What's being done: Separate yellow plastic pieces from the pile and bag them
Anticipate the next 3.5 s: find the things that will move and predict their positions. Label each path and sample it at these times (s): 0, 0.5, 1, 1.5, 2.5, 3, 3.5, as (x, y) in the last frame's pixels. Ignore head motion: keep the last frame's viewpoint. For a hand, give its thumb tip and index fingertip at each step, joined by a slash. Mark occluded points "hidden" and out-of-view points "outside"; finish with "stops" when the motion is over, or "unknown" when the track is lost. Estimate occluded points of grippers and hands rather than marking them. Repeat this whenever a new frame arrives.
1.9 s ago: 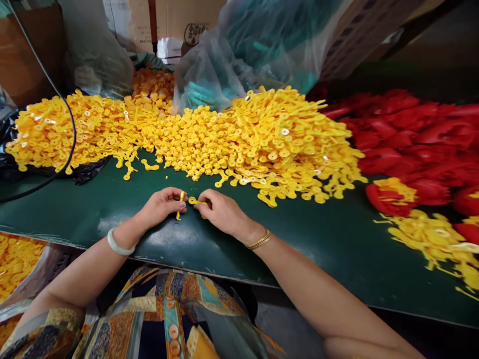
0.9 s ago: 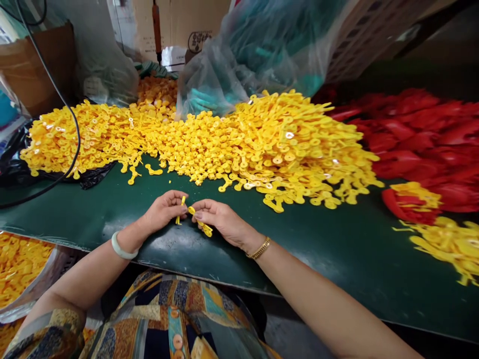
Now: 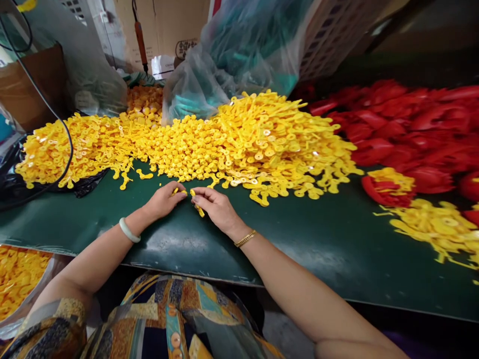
yellow plastic toy leg: (176, 190) (171, 200) (167, 210) (167, 211) (168, 201) (168, 209) (171, 211)
yellow plastic toy leg: (198, 204) (189, 205) (189, 207) (188, 207) (183, 210) (190, 208) (184, 210)
left hand: (186, 194)/(186, 193) (185, 198)/(185, 196) (178, 193)/(181, 193) (176, 192)/(180, 196) (180, 196)/(182, 199) (167, 185)/(178, 194) (175, 192)/(182, 198)
right hand: (193, 197)/(191, 191) (187, 201)/(184, 195) (186, 203)/(181, 196) (185, 203)/(180, 196) (183, 206)/(175, 195) (187, 199)/(184, 190) (182, 204)/(179, 200)

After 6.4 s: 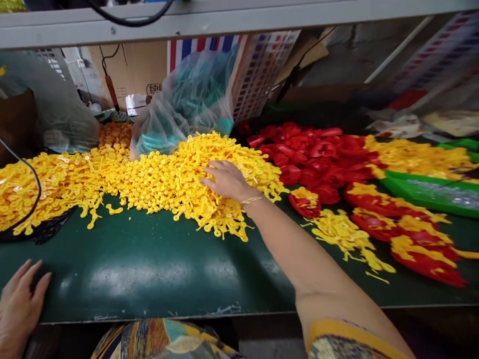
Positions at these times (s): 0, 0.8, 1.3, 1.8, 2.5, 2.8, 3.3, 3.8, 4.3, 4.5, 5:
bunch of yellow plastic toy legs: (219, 202) (230, 238) (223, 236) (208, 231) (207, 223) stops
yellow plastic toy leg: (93, 219) (93, 219) (93, 219) (93, 219) (95, 209) (113, 229) (144, 232) (138, 230) (130, 242) (138, 248) (138, 248)
yellow plastic toy leg: hidden hidden hidden hidden (165, 234) (180, 212) (151, 226) (148, 230) (156, 224) (160, 222) (157, 225)
right hand: (203, 180)/(206, 174) (220, 213)/(220, 209) (222, 244)/(218, 236) (195, 243)/(196, 247) (168, 239)/(167, 236) (177, 215)/(178, 207) (150, 225)/(151, 216) (146, 230)/(146, 220) (153, 221)/(155, 213) (157, 218)/(158, 210) (154, 222)/(153, 212)

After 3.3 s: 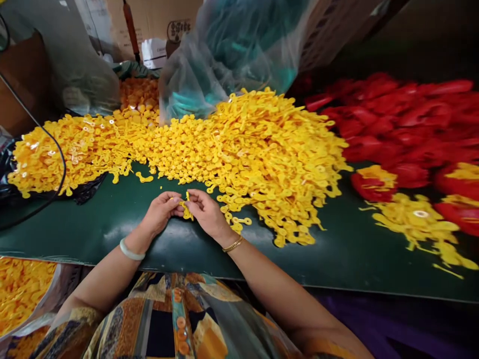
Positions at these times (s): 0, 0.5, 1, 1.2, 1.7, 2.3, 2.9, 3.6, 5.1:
yellow plastic toy leg: (184, 208) (178, 205) (171, 217) (180, 223) stops
yellow plastic toy leg: (189, 201) (186, 205) (193, 199) (197, 197) (196, 200) (191, 206) stops
left hand: (181, 198)/(180, 196) (179, 201)/(180, 192) (173, 190)/(172, 187) (183, 189)/(182, 182) (187, 195)/(185, 189) (182, 200)/(183, 197) stops
right hand: (188, 201)/(187, 191) (184, 205)/(183, 194) (192, 197)/(191, 188) (195, 193)/(195, 185) (193, 198)/(191, 188) (190, 205)/(186, 195) (190, 204)/(186, 195) (192, 200)/(188, 195) (188, 204)/(187, 196)

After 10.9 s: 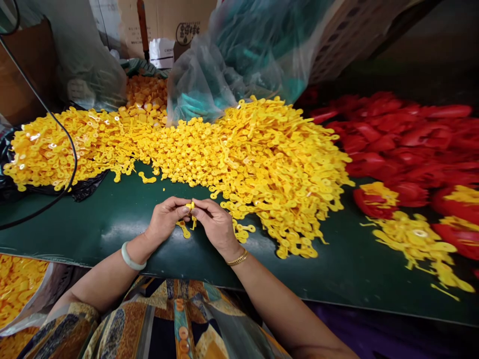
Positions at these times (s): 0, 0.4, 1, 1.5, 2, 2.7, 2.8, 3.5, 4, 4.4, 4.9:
yellow plastic toy leg: (183, 228) (183, 228) (183, 228) (183, 228) (183, 228) (180, 227) (177, 228) (175, 220) (173, 216) (173, 219) (173, 222)
yellow plastic toy leg: (194, 214) (190, 214) (190, 214) (191, 216) (190, 219) (191, 230) (189, 232) (189, 233) (186, 239) (181, 227) (187, 224)
small yellow plastic connector: (189, 205) (187, 204) (187, 204) (187, 206) (188, 206) (185, 218) (183, 220) (186, 219) (185, 226) (180, 215) (185, 213)
left hand: (190, 208)/(190, 204) (188, 206)/(190, 202) (187, 206)/(188, 203) (187, 208)/(189, 204) (186, 209)/(189, 205) (170, 227)/(172, 220) (170, 223)/(173, 221) (176, 210)/(174, 205) (174, 206)/(172, 202) (174, 210)/(175, 204) (178, 216)/(183, 209)
right hand: (193, 207)/(190, 200) (191, 206)/(189, 200) (192, 208)/(188, 201) (191, 207)/(186, 201) (188, 207)/(185, 203) (185, 220)/(183, 218) (183, 221)/(181, 219) (188, 221)/(186, 214) (187, 229)/(184, 221) (180, 220)/(178, 212) (187, 216)/(184, 207)

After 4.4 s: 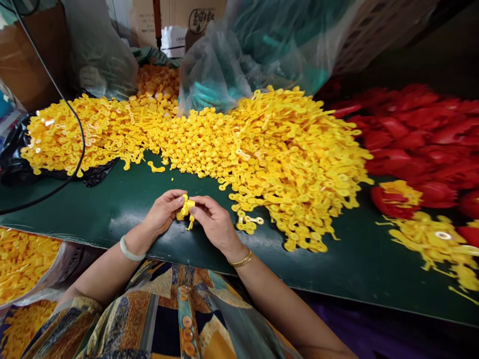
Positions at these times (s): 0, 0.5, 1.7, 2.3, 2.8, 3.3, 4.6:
yellow plastic toy leg: (183, 207) (183, 210) (182, 208) (186, 209) (183, 219) hidden hidden
left hand: (185, 198)/(185, 193) (189, 204)/(193, 198) (185, 201)/(188, 195) (184, 204)/(191, 195) (178, 209)/(186, 202) (111, 221)/(118, 217) (186, 206)/(186, 193)
right hand: (191, 208)/(189, 200) (197, 205)/(194, 196) (192, 205)/(189, 199) (190, 205)/(189, 199) (190, 209)/(185, 204) (216, 195)/(214, 196) (198, 207)/(196, 208)

